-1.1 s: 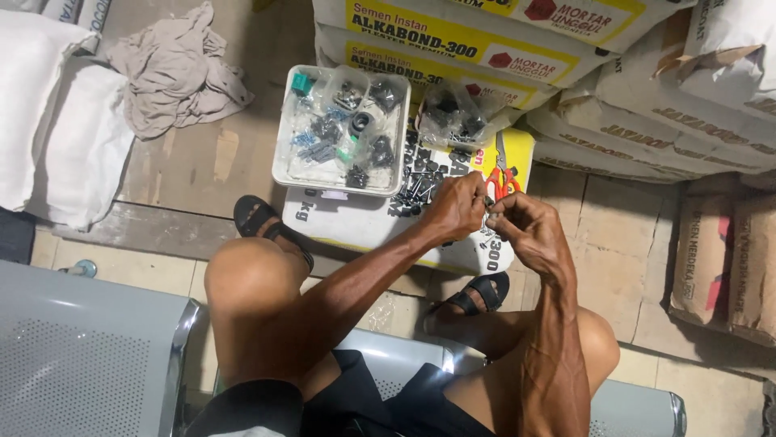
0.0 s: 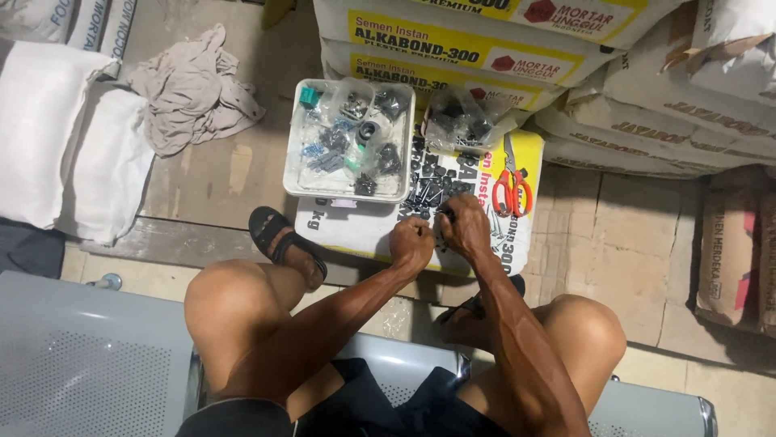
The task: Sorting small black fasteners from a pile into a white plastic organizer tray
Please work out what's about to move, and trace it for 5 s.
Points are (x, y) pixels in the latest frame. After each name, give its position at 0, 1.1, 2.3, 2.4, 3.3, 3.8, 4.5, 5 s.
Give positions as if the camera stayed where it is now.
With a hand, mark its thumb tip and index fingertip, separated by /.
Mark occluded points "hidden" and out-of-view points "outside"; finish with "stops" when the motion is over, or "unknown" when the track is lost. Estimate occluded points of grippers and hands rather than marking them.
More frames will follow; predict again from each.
small black fastener with nail: (445, 212) (480, 200) hidden hidden hidden hidden hidden hidden
small black fastener with nail: hidden hidden hidden hidden (435, 211) (462, 212) (471, 199) (477, 202)
left hand: (424, 229)/(429, 228) (474, 201)/(475, 203) (453, 222)/(456, 221) (452, 223)/(454, 224) (419, 225)/(418, 217) (450, 208)/(454, 207) (464, 197)/(465, 196) (472, 199)/(474, 198)
right hand: (442, 218)/(445, 212) (482, 206)/(484, 202) (492, 244)/(494, 222) (491, 241)/(494, 221) (439, 214)/(440, 213) (469, 212)/(466, 215) (473, 206)/(474, 197) (479, 212)/(481, 206)

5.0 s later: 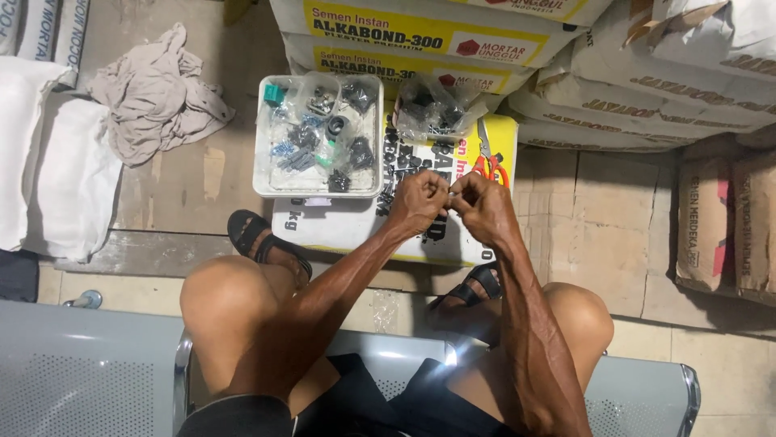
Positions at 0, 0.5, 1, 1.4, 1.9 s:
left hand: (445, 190)/(447, 188) (444, 198)/(443, 194) (456, 193)/(462, 187) (427, 205)/(431, 203) (394, 222)/(398, 226)
right hand: (453, 202)/(454, 196) (448, 205)/(451, 197) (468, 209)/(470, 206) (473, 208)/(474, 200) (420, 199)/(411, 189)

